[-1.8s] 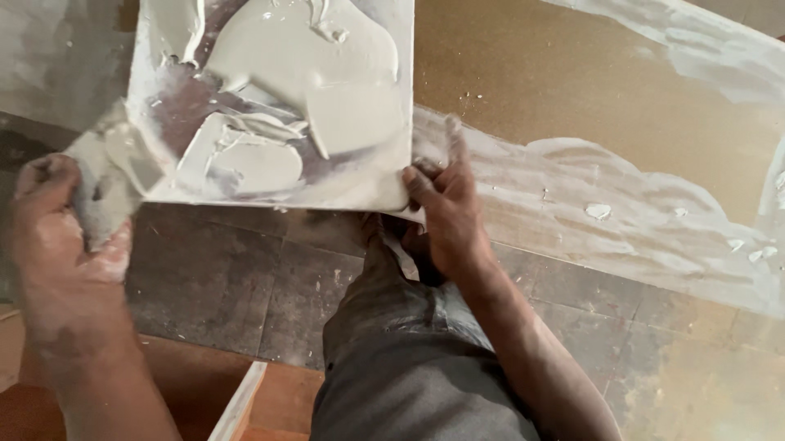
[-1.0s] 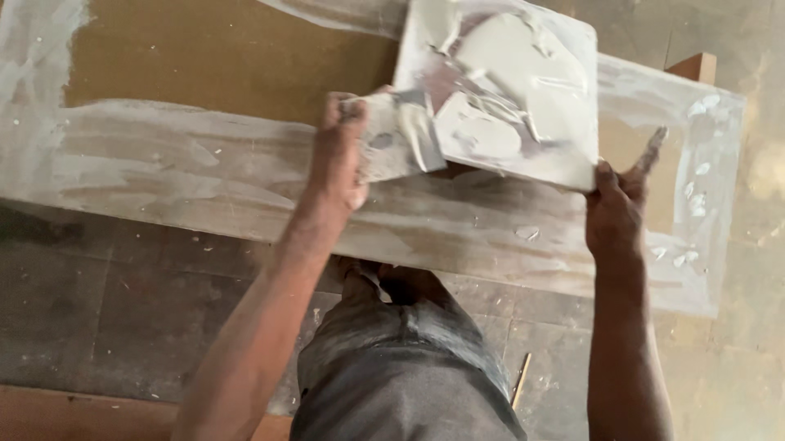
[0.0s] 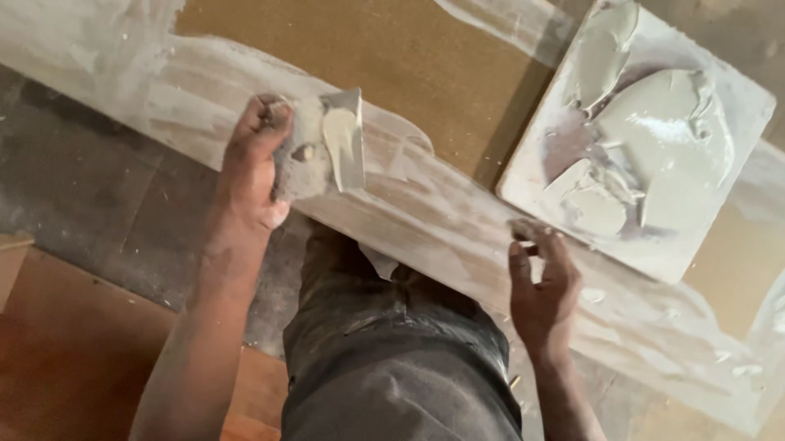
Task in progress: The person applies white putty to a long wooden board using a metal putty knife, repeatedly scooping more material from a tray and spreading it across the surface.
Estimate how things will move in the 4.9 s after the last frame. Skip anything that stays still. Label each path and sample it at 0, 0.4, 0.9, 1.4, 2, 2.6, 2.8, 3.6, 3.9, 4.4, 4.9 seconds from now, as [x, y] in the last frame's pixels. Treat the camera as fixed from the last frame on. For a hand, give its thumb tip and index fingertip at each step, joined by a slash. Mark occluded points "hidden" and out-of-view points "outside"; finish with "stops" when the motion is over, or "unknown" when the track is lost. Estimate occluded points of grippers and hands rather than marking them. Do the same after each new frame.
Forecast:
flat metal putty knife: [319, 147] [396, 168] [487, 200] [533, 222] [501, 199] [493, 215] [489, 225] [525, 259] [519, 251] [525, 251] [537, 246]
left hand: [285, 112]/[288, 111] [380, 125]/[377, 125] [479, 161]/[476, 161] [526, 186]/[523, 186] [494, 158]/[492, 157] [494, 169]/[489, 169] [489, 180]/[485, 182] [540, 218]/[532, 216] [524, 208]/[518, 207] [529, 209]/[526, 208] [549, 202]/[544, 197]
right hand: [517, 245]/[517, 225] [557, 309]/[560, 290] [581, 333]/[577, 316] [621, 305]/[671, 267] [582, 287]/[586, 259] [525, 268]/[553, 243] [539, 281]/[557, 251] [506, 298]/[519, 248] [496, 309]/[517, 251] [533, 292]/[582, 241] [552, 298]/[586, 265]

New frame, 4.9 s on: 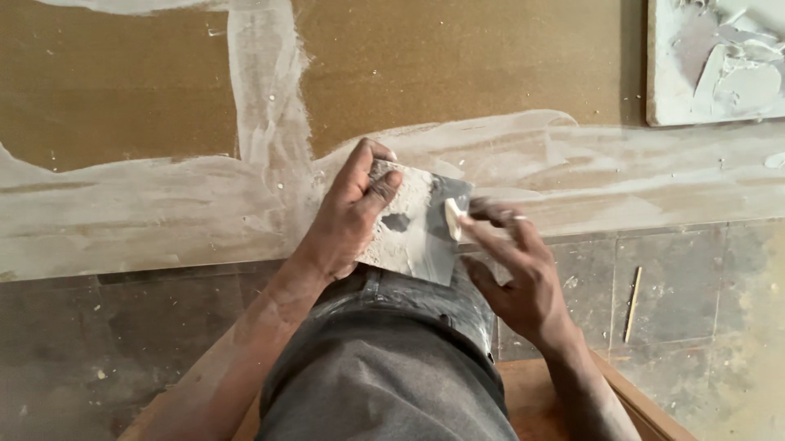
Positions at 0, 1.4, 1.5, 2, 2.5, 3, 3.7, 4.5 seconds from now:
flat metal putty knife: [412, 223] [410, 211] [412, 212] [432, 209] [441, 211] [452, 217] [356, 205] [221, 175]
left hand: [400, 174]/[396, 169] [386, 166]/[382, 162] [389, 166]/[385, 164] [414, 168]/[408, 167] [419, 172]/[413, 169] [435, 170]/[431, 166] [327, 168]/[321, 166] [174, 143]/[176, 138]
right hand: [468, 261]/[470, 219] [531, 210]/[512, 160] [534, 216]/[501, 170] [516, 226]/[521, 194] [535, 219]/[536, 193] [497, 248]/[502, 195] [416, 242]/[377, 217] [321, 211]/[284, 174]

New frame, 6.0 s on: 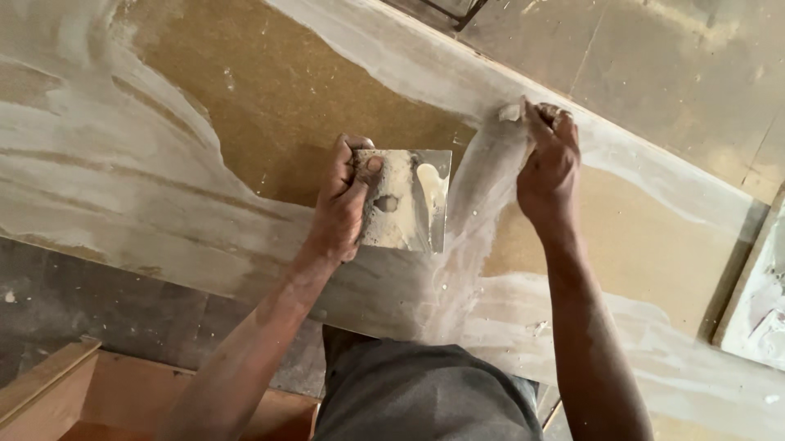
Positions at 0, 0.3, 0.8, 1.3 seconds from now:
flat metal putty knife: [402, 200] [404, 195] [393, 184] [342, 220]
left hand: [374, 157]/[373, 151] [376, 153]/[375, 148] [365, 145]/[362, 137] [325, 180]/[322, 169]
right hand: [546, 145]/[525, 98] [558, 147]/[528, 116] [490, 230]/[478, 203] [425, 246]/[399, 196]

